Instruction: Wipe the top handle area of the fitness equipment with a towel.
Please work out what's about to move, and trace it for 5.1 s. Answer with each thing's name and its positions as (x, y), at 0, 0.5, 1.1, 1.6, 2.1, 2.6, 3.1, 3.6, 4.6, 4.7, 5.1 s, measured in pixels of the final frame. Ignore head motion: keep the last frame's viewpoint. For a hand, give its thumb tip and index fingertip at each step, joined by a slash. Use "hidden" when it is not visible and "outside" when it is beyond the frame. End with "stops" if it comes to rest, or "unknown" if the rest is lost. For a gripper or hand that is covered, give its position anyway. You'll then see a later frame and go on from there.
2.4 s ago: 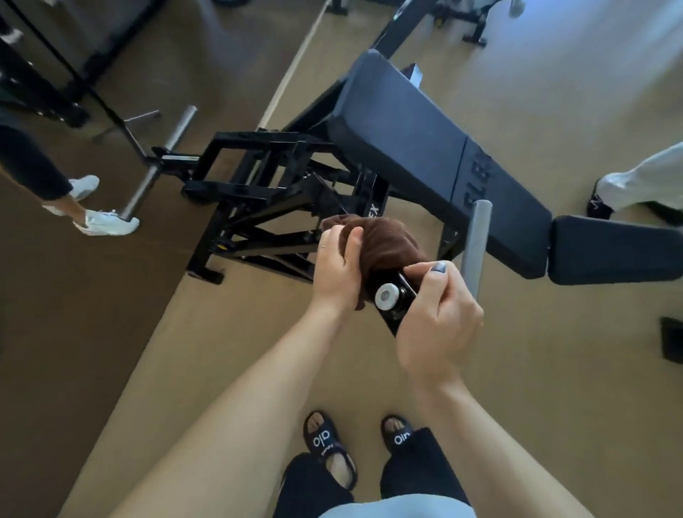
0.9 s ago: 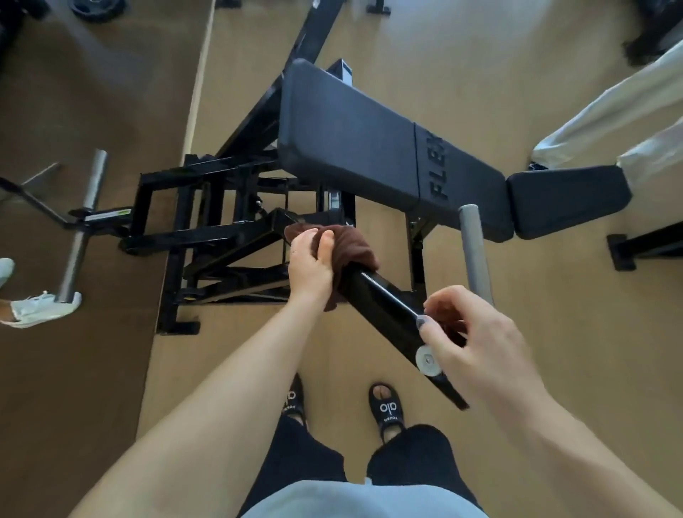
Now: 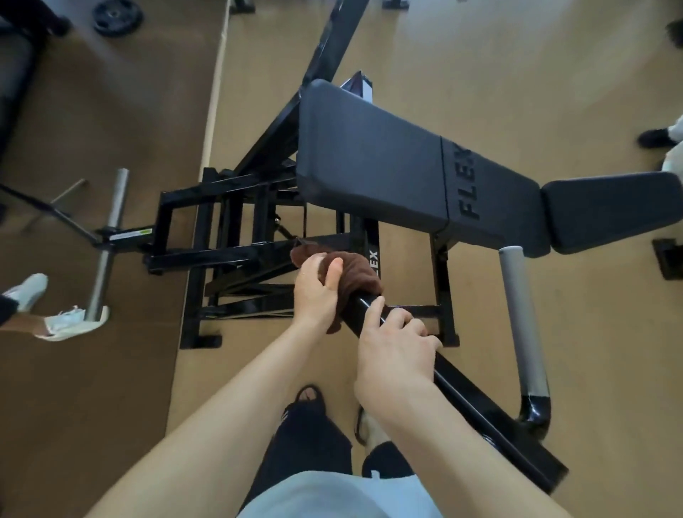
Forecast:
brown towel: (349, 276) (328, 258) (328, 258) (302, 246) (286, 252) (286, 242) (261, 258) (267, 253) (247, 265) (245, 268) (226, 272)
left hand: (337, 260)/(334, 254) (312, 233)/(309, 233) (319, 242)/(312, 235) (285, 224)/(289, 230) (267, 238)/(271, 241) (279, 239)/(281, 234) (247, 250)/(254, 252) (261, 248)/(265, 248) (234, 260)/(237, 260) (230, 263)/(233, 263) (214, 272)/(215, 270)
right hand: (372, 373)/(383, 294) (342, 314)/(341, 256) (340, 301)/(340, 260) (343, 305)/(341, 260) (299, 283)/(301, 230) (307, 276)/(302, 230) (306, 285)/(304, 234) (268, 283)/(267, 242) (277, 272)/(272, 259) (279, 276)/(272, 259) (239, 292)/(228, 264)

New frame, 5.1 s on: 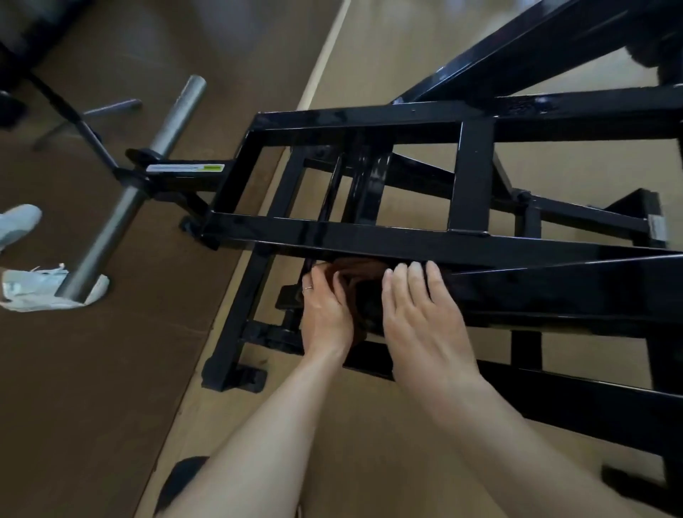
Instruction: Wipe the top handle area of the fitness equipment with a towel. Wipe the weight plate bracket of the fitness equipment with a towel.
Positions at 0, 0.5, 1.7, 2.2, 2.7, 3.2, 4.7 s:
brown towel: (355, 278) (301, 284) (346, 317) (387, 336) (378, 351) (409, 269) (359, 338)
left hand: (335, 271)/(331, 266) (284, 273)/(279, 276) (332, 303)/(326, 303) (392, 346)/(391, 342) (370, 350)/(374, 346) (383, 286)/(383, 277) (346, 341)/(344, 332)
right hand: (393, 331)/(390, 261) (379, 328)/(384, 270) (395, 361)/(377, 325) (440, 374)/(457, 375) (441, 360)/(456, 360) (446, 347)/(458, 368) (561, 379)/(562, 362)

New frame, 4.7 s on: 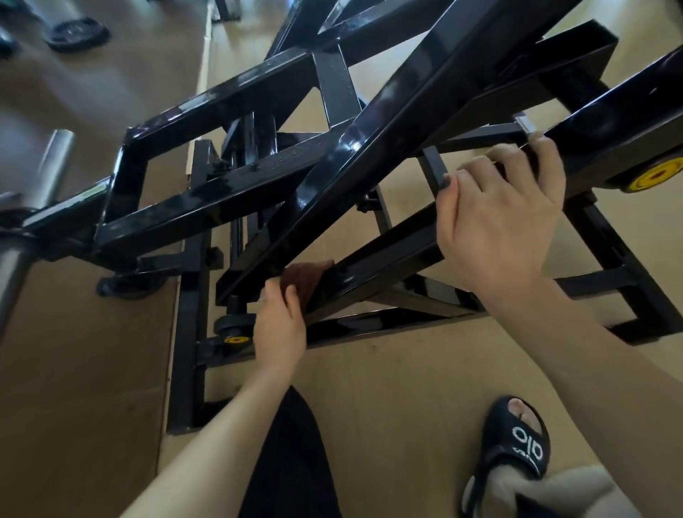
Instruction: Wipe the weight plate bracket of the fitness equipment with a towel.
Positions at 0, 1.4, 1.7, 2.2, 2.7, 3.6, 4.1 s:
brown towel: (304, 280) (443, 206) (519, 159) (553, 143) (603, 118) (597, 124) outside
left hand: (290, 286)/(288, 283) (428, 209)/(421, 206) (496, 187)/(483, 168) (556, 166)/(529, 138) (603, 136)/(579, 89) (621, 74)/(593, 87) outside
right hand: (460, 168)/(465, 175) (578, 144)/(574, 94) outside outside outside outside outside

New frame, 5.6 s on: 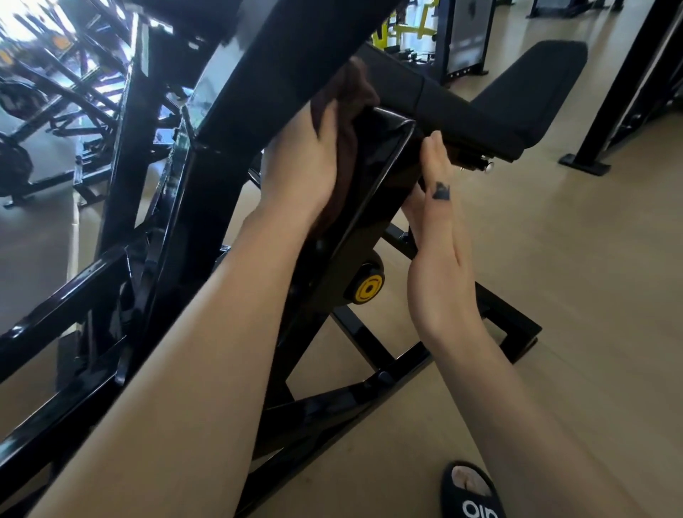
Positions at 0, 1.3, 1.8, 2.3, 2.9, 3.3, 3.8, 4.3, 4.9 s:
brown towel: (344, 128) (354, 107) (362, 220) (301, 277) (156, 366) (159, 408) (160, 447) (282, 458) (281, 435)
left hand: (328, 95)/(337, 97) (334, 81)/(346, 86) (321, 259)/(332, 223) (270, 321)/(266, 285) (120, 383)/(137, 366) (131, 400)/(138, 385) (142, 440)/(143, 419) (202, 461)/(185, 417) (237, 424)/(200, 406)
right hand: (441, 186)/(440, 134) (427, 192)/(425, 145) (426, 190)/(426, 148) (372, 233)/(397, 183) (203, 392)/(186, 350) (180, 393)/(154, 392) (132, 440)/(161, 410) (285, 429)/(289, 421) (274, 403)/(272, 411)

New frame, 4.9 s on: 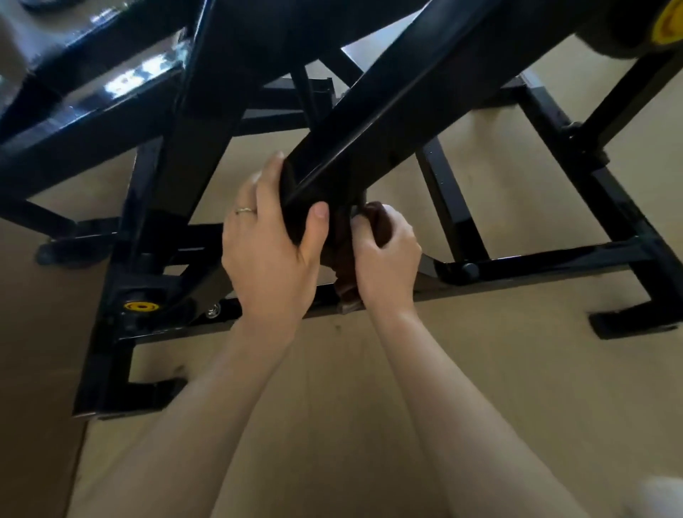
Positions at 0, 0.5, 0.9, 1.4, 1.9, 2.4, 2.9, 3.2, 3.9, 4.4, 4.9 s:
brown towel: (350, 251) (425, 252) (391, 236) (436, 282) (349, 286) (270, 291) (339, 287) (277, 300) (348, 294) (466, 294) (458, 262)
left hand: (317, 192)/(275, 159) (309, 196)/(273, 160) (309, 201)/(274, 161) (301, 201)/(265, 149) (235, 250)/(210, 215) (234, 258)/(226, 234) (236, 255)/(227, 238) (234, 255)/(224, 236) (237, 257)/(208, 235) (410, 309)/(428, 269) (430, 282)/(414, 252)
right hand: (357, 211)/(350, 220) (429, 231)/(428, 233) (404, 225)/(397, 230) (450, 280)/(454, 279) (340, 285)/(348, 273) (235, 313)/(239, 298) (345, 287)/(350, 278) (235, 313)/(246, 293) (360, 321)/(354, 298) (479, 308)/(471, 289) (454, 271)/(459, 264)

